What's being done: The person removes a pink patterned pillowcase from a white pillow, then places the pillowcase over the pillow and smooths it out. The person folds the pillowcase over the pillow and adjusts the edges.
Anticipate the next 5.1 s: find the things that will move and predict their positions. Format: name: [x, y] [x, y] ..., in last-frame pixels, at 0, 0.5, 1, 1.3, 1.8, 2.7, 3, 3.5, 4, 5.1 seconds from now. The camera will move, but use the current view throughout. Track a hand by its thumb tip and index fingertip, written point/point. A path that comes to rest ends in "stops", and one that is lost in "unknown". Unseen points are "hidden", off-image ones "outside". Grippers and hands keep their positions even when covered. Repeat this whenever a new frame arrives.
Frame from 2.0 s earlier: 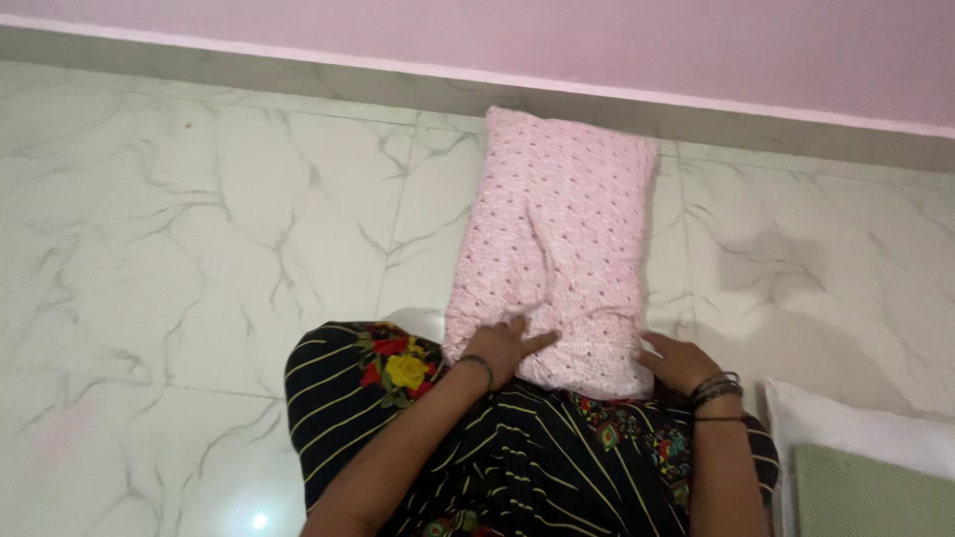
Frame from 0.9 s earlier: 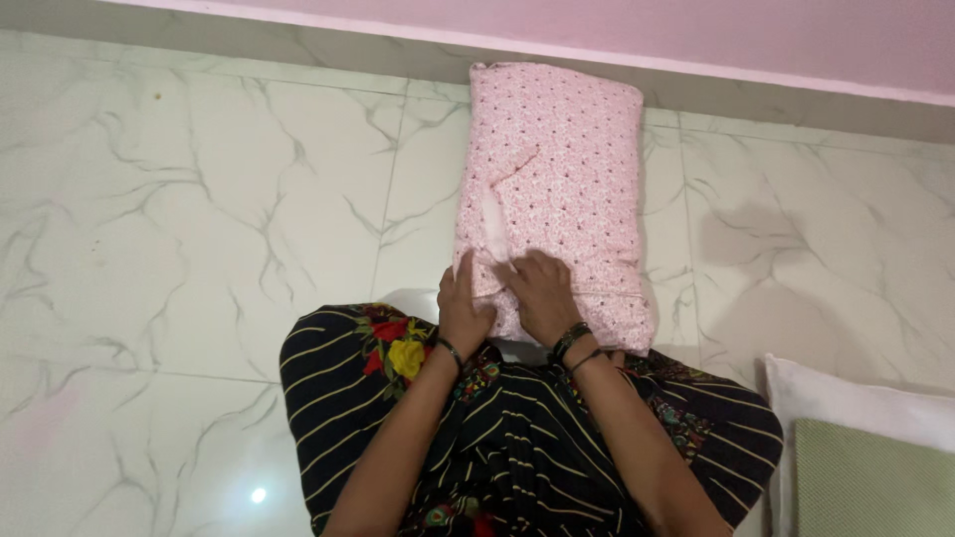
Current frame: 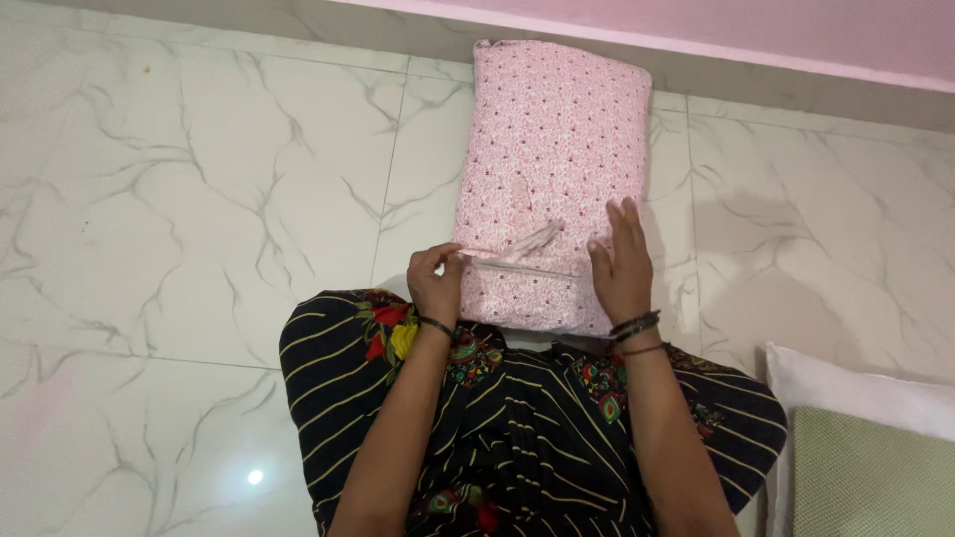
pink patterned pillowcase: [555, 186] [559, 189] [559, 185] [561, 183] [555, 174] [562, 189] [566, 174] [555, 173] [529, 145] [540, 167]
white pillow: hidden [547, 274] [556, 285] [543, 295] [551, 275] [551, 293] [562, 266] [530, 281] [532, 259] [532, 279]
left hand: [459, 260]/[451, 245] [463, 265]/[460, 257] [463, 266]/[465, 261] [466, 265]/[473, 264] [466, 252]/[472, 238] [472, 259]/[466, 253] [514, 306]/[511, 296] [511, 273]/[531, 287] [450, 238]/[478, 247] [502, 318]/[507, 320]
right hand: [599, 242]/[612, 211] [487, 324]/[485, 274] [487, 321]/[491, 295] [489, 354]/[468, 326] [500, 311]/[505, 294] [524, 311]/[509, 290] [529, 278]/[520, 248] [572, 323]/[567, 288] [622, 305]/[618, 288] [604, 260]/[586, 228]

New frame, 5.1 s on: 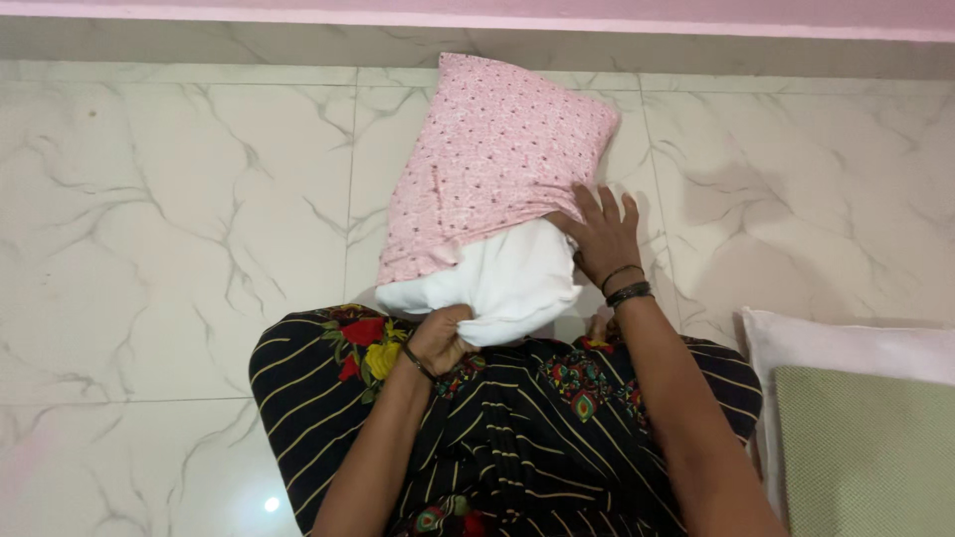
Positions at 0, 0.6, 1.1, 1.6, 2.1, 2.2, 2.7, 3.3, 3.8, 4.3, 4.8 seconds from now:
pink patterned pillowcase: [495, 160] [523, 152] [604, 157] [610, 231] [629, 224] [631, 218] [610, 207] [601, 190] [544, 136] [524, 139] [602, 187]
white pillow: [500, 273] [526, 300] [548, 339] [452, 243] [463, 267] [484, 259] [478, 249] [528, 269] [414, 212] [476, 253] [470, 226]
left hand: [473, 315]/[479, 317] [486, 294]/[467, 266] [520, 360]/[544, 340] [439, 282]/[469, 258] [463, 283]/[464, 273] [445, 276]/[443, 265] [442, 293]/[453, 275] [483, 305]/[485, 286] [352, 207]/[364, 197] [458, 258]/[472, 261] [469, 278]/[421, 268]
right hand: [569, 247]/[548, 217] [571, 245]/[557, 229] [546, 278]/[565, 267] [589, 230]/[602, 217] [502, 316]/[503, 256] [525, 305]/[536, 247] [541, 303]/[527, 252] [594, 314]/[607, 236] [613, 262]/[657, 215] [533, 276]/[525, 228] [525, 287]/[495, 248]

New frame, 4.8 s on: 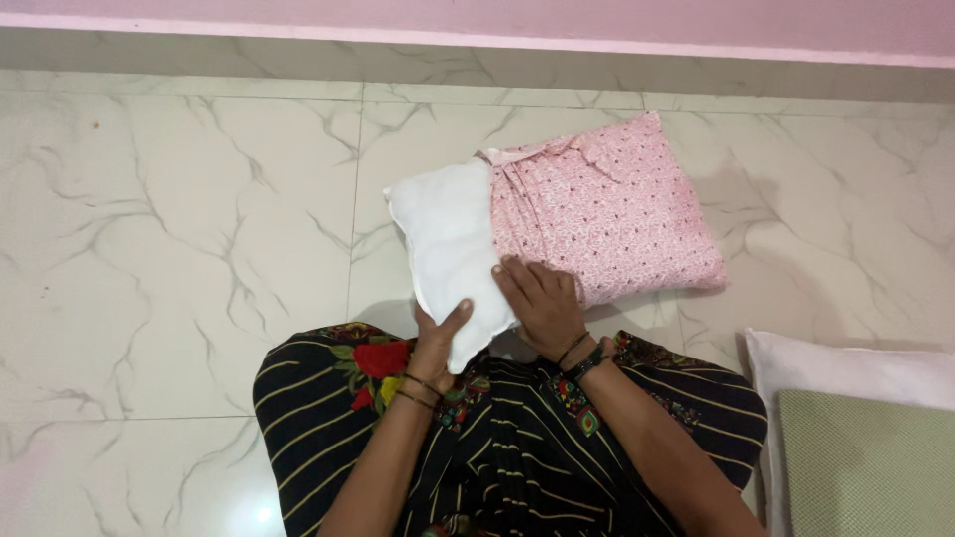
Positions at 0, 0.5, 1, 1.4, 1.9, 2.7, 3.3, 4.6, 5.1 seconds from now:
pink patterned pillowcase: [604, 212] [611, 202] [616, 213] [602, 242] [617, 260] [622, 236] [617, 232] [601, 229] [637, 246]
white pillow: [475, 246] [500, 237] [497, 242] [479, 283] [487, 311] [502, 274] [498, 242] [482, 265] [498, 291]
left hand: [472, 298]/[424, 286] [431, 299]/[415, 278] [434, 309]/[366, 275] [439, 193]/[424, 150] [478, 296]/[469, 289] [420, 249]/[414, 244] [480, 314]/[501, 278] [497, 171]/[494, 137] [501, 276]/[486, 272]
right hand: [528, 307]/[499, 269] [557, 287]/[551, 229] [542, 246]/[570, 207] [533, 314]/[532, 287] [489, 302]/[492, 259] [565, 249]/[568, 214] [507, 342]/[501, 267] [551, 308]/[550, 299] [531, 262]/[546, 236]

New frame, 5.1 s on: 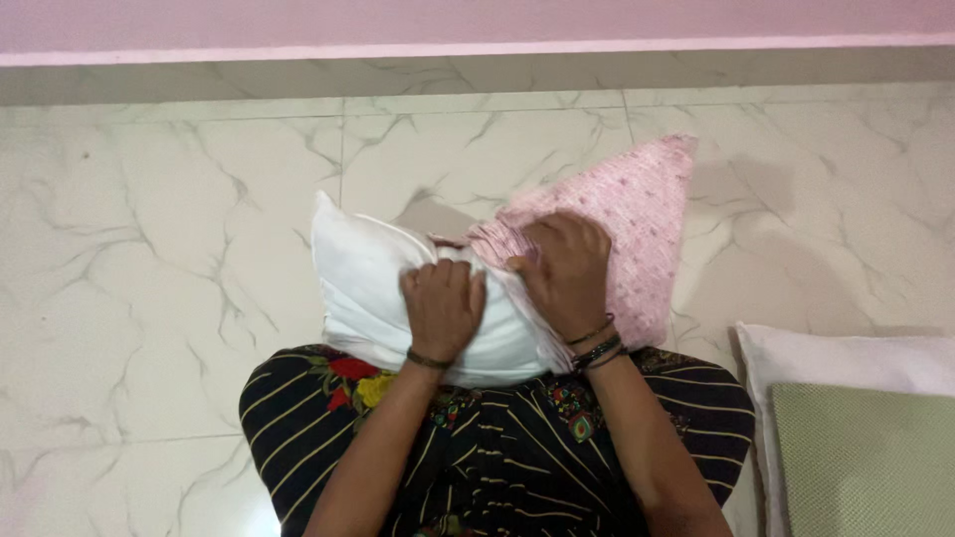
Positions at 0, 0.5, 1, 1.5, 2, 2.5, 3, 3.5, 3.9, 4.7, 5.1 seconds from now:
pink patterned pillowcase: [612, 239] [635, 255] [646, 264] [601, 220] [584, 219] [577, 186] [589, 222] [605, 237] [579, 248] [584, 222] [564, 190]
white pillow: [477, 291] [473, 302] [476, 301] [459, 250] [451, 246] [448, 248] [457, 270] [452, 279] [447, 280] [444, 247] [418, 245]
left hand: [482, 275]/[467, 272] [481, 322]/[470, 311] [471, 289]/[461, 291] [496, 321]/[533, 281] [474, 292]/[491, 267] [491, 314]/[494, 287] [502, 175]/[487, 183] [505, 271]/[486, 279] [499, 271]/[483, 284] [510, 303]/[517, 278] [484, 296]/[498, 271]
right hand: [506, 261]/[521, 233] [511, 237]/[514, 235] [572, 204]/[580, 186] [533, 319]/[535, 236] [528, 294]/[525, 233] [548, 254]/[567, 206] [550, 288]/[536, 278] [507, 256]/[521, 213] [552, 204]/[559, 183] [547, 318]/[562, 239] [572, 290]/[574, 224]

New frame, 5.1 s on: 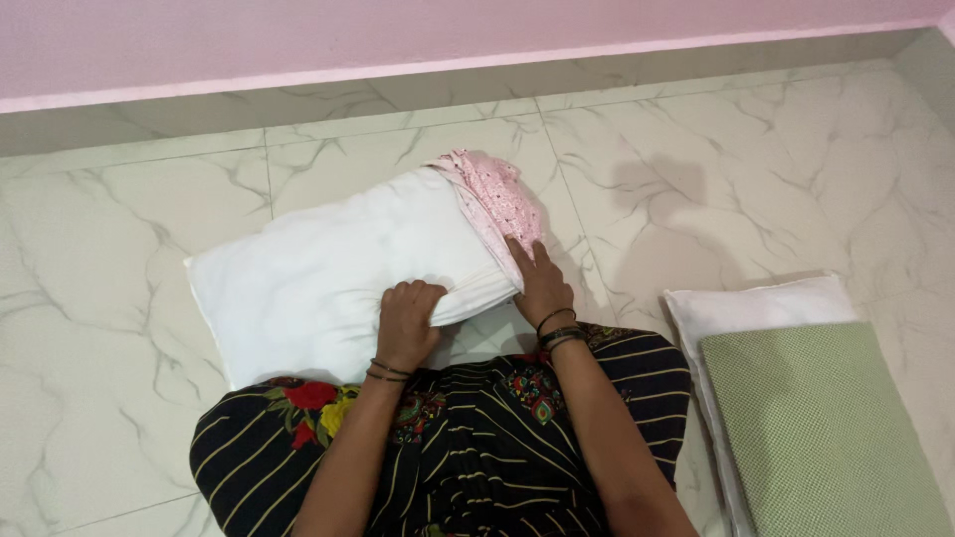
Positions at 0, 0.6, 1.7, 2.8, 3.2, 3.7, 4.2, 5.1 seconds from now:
pink patterned pillowcase: [495, 209] [534, 307] [608, 275] [627, 276] [616, 216] [490, 223] [451, 251] [406, 273]
white pillow: [358, 277] [395, 310] [378, 289] [469, 236] [477, 236] [486, 237] [462, 286] [442, 303]
left hand: [431, 320]/[442, 294] [439, 381]/[449, 365] [414, 331]/[410, 315] [482, 356]/[479, 369] [412, 324]/[414, 321] [412, 322]/[375, 326] [390, 346]/[308, 321] [242, 340]/[234, 322]
right hand: [514, 302]/[508, 240] [522, 224]/[548, 198] [680, 221]/[666, 207] [694, 239]/[686, 214] [725, 130]/[699, 95] [571, 216]/[588, 200] [555, 324]/[545, 294] [540, 254]/[544, 214]

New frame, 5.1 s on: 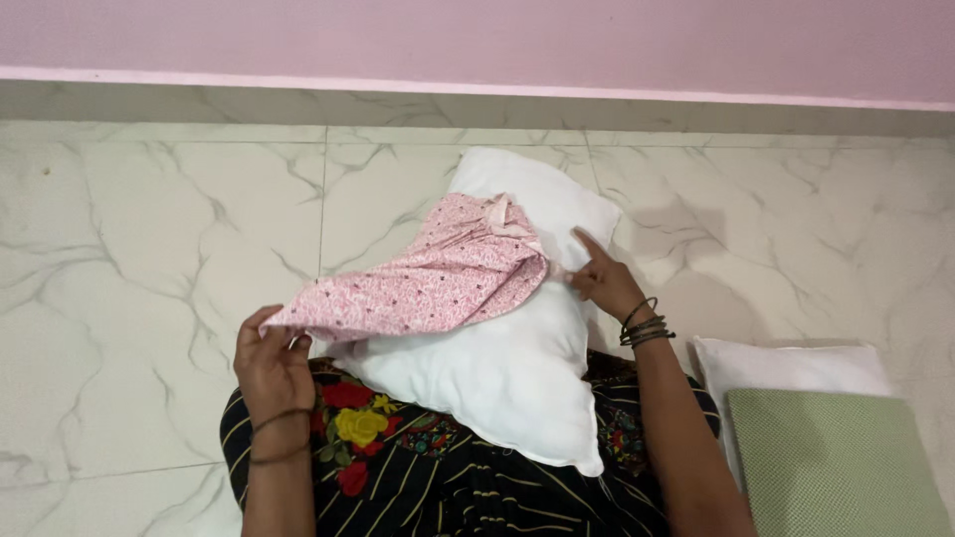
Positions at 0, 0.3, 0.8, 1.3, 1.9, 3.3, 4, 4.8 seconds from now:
pink patterned pillowcase: [440, 280] [439, 278] [443, 295] [470, 329] [465, 325] [599, 118] [496, 250] [469, 214]
white pillow: [492, 313] [492, 313] [492, 313] [492, 313] [492, 313] [492, 313] [486, 298] [448, 227]
left hand: [283, 324]/[277, 307] [283, 319]/[274, 301] [385, 322]/[349, 296] [461, 289]/[457, 281] [518, 402]/[522, 394] [313, 104]/[323, 82] [440, 387]/[400, 373] [355, 243]/[322, 241]
right hand: [573, 278]/[580, 239] [601, 215]/[615, 193] [540, 288]/[530, 259] [577, 327]/[566, 306] [602, 351]/[610, 319] [906, 224]/[879, 191] [580, 253]/[607, 222] [564, 300]/[572, 268]

